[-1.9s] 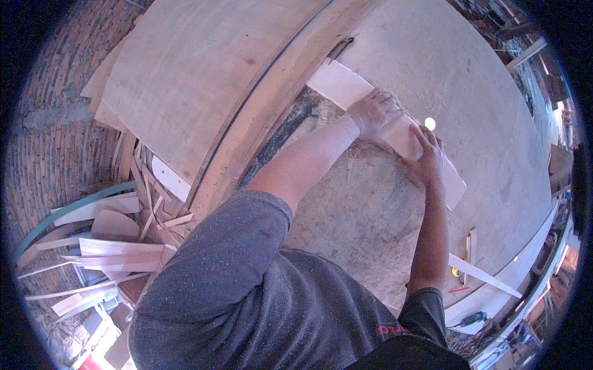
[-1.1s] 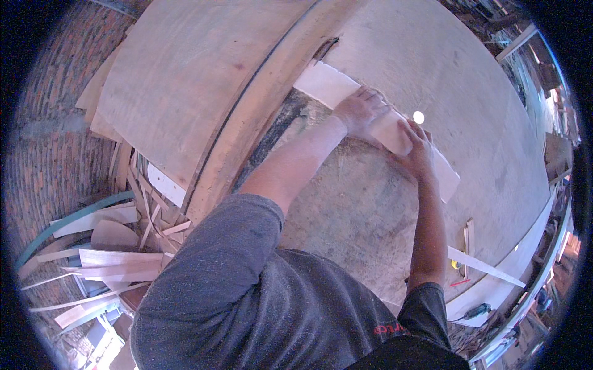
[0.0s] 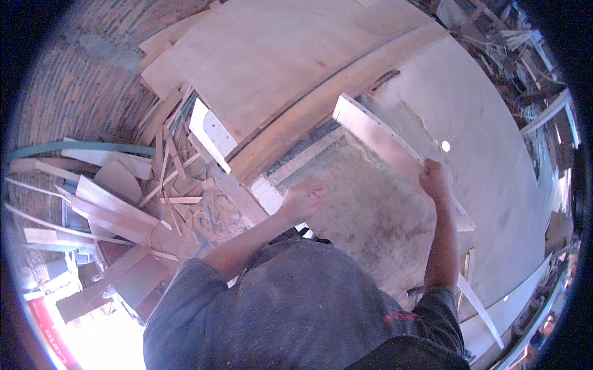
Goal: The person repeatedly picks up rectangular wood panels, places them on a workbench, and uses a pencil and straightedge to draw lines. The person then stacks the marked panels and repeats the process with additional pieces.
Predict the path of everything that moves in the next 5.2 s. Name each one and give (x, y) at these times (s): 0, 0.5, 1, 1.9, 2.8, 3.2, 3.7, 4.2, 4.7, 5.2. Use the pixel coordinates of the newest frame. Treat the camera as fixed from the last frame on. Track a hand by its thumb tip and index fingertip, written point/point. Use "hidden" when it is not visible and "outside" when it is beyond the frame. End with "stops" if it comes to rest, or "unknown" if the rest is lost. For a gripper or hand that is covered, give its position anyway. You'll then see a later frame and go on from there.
narrow plywood plank: (406, 159) (315, 210) (263, 264) (328, 331) (237, 87) (223, 118) hidden hidden hidden hidden
left hand: (326, 203)/(321, 189) (281, 154)/(289, 150) (270, 201)/(290, 188) (279, 279)/(282, 246) (225, 101)/(208, 87) (287, 195)/(287, 194) (294, 269)/(302, 265) (315, 308)/(321, 300) (359, 361)/(362, 357) (323, 354)/(323, 348)
right hand: (424, 173)/(425, 166) (388, 233)/(382, 222) (314, 286)/(320, 278) (309, 291)/(315, 280) (274, 287)/(281, 288) (261, 293)/(265, 294) (243, 325)/(243, 324) (256, 331)/(254, 329) (266, 353)/(264, 351) outside

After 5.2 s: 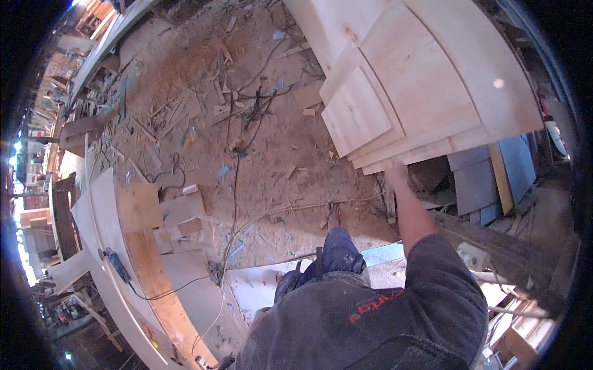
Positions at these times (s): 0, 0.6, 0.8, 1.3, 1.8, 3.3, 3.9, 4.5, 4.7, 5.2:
wide rectangular plywood panel: (356, 111) (355, 111) (351, 113) (301, 164) (243, 291) (246, 329) (277, 366) outside outside outside
left hand: (270, 305)/(269, 305) (280, 317)/(280, 317) (276, 305)/(274, 307) (284, 289)/(282, 290) (251, 320)/(263, 314) (251, 347)/(264, 334) (262, 368)/(264, 362) outside outside outside
right hand: (386, 166)/(389, 161) (379, 126)/(393, 116) (367, 134)/(376, 130) (325, 171)/(327, 166) (255, 290)/(251, 280) (232, 330)/(230, 324) (263, 369)/(262, 365) outside outside outside

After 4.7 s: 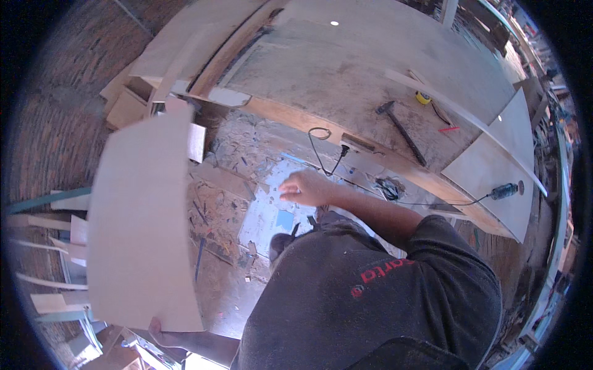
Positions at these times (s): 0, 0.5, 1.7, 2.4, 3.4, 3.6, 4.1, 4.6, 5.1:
wide rectangular plywood panel: (144, 222) (228, 71) (294, 88) (313, 97) (358, 132) (363, 138) (357, 140) (356, 145) (361, 139)
long wooden straightedge strip: (482, 126) (482, 126) (468, 118) (483, 110) (450, 103) (408, 98) (411, 98) (423, 103) (419, 103)
red pencil: (449, 129) (449, 129) (451, 104) (465, 85) (379, 74) (360, 76) (355, 76) (350, 80) (348, 82)
left hand: (152, 318)/(148, 302) (170, 167)/(175, 151) (245, 132)/(252, 128) (252, 132)/(258, 131) (283, 131)/(288, 127) (294, 129)/(303, 125) (293, 109)/(297, 122) (283, 116)/(289, 129) (295, 112)/(298, 123)
right hand: (284, 198)/(284, 191) (332, 145)/(335, 142) (445, 119)/(447, 114) (459, 102)/(462, 92) (374, 91)/(375, 80) (364, 96)/(365, 86) (356, 97)/(357, 88) (349, 100)/(351, 91) (350, 102)/(351, 93)

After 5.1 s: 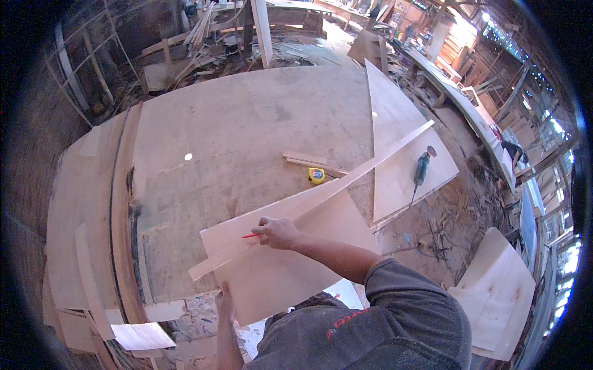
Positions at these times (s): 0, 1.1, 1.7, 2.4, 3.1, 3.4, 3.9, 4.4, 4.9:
long wooden straightedge strip: (320, 195) (314, 185) (303, 186) (303, 186) (304, 186) (303, 187) (303, 188) (307, 186) (307, 186)
red pencil: (252, 236) (298, 193) (301, 184) (302, 184) (302, 183) (303, 183) (304, 182) (230, 237) (215, 232)
left hand: (226, 283)/(233, 285) (236, 244)/(215, 221) (220, 234)/(207, 224) (219, 234)/(208, 227) (218, 230)/(205, 224) (218, 231)/(208, 225) (216, 231)/(207, 224) (211, 227)/(208, 223) (211, 228)/(208, 224)
right hand: (262, 242)/(256, 233) (302, 203)/(298, 191) (304, 195)/(304, 183) (305, 194)/(305, 183) (307, 194)/(308, 182) (308, 194)/(309, 182) (307, 193)/(308, 181) (246, 236)/(236, 233) (229, 238)/(222, 236)

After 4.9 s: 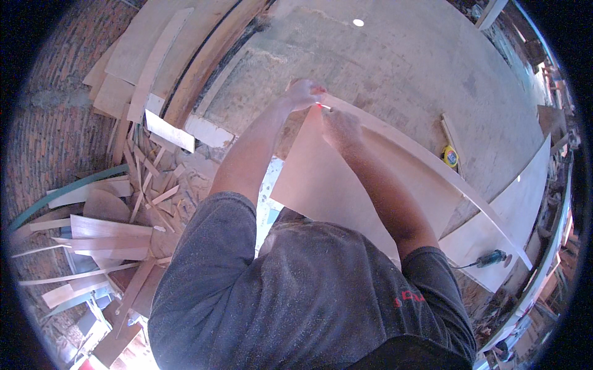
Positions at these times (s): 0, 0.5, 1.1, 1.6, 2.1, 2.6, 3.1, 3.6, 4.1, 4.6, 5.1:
wide rectangular plywood panel: (367, 185) (367, 185) (374, 177) (367, 172) (331, 128) (303, 113) (304, 106) (308, 98) (310, 93) (320, 84) (329, 88)
long wooden straightedge strip: (437, 165) (427, 156) (472, 156) (478, 159) stops
red pencil: (323, 106) (432, 141) (488, 161) (440, 232) (422, 201) (385, 186) (392, 178) (393, 167) (395, 152) (403, 142) (406, 135)
left hand: (323, 98)/(323, 92) (318, 105)/(309, 82) (281, 159)/(279, 165) (283, 159)/(281, 166) (235, 122)/(226, 121) (218, 103)/(213, 93) (227, 129)/(219, 97) (225, 120)/(220, 89) (239, 120)/(247, 83) (249, 108)/(257, 69) unknown
right hand: (330, 123)/(326, 115) (418, 156)/(428, 143) (461, 158)/(473, 152) (429, 228)/(425, 232) (409, 194)/(407, 199) (373, 175)/(376, 182) (368, 169)/(374, 176) (378, 159)/(380, 162) (373, 148)/(381, 155) (383, 138)/(393, 148) (387, 131)/(396, 141)

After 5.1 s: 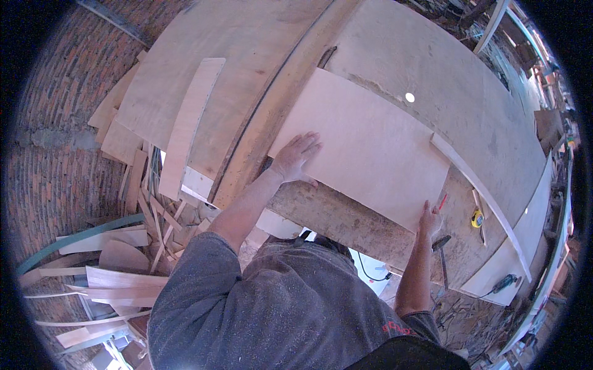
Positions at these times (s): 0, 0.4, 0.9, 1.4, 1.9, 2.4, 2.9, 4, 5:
wide rectangular plywood panel: (363, 148) (365, 146) (367, 144) (367, 142) (368, 140) (364, 139) (351, 163) (362, 183) (183, 151)
red pencil: (442, 203) (443, 200) (443, 198) (444, 196) (445, 194) (412, 96) (402, 120) hidden hidden
right hand: (427, 201)/(432, 207) (428, 198)/(434, 204) (428, 197)/(434, 202) (429, 194)/(433, 200) (432, 193)/(437, 197) (397, 110)/(407, 103) (388, 137)/(399, 130) (437, 217)/(431, 215) (278, 156)/(280, 157)

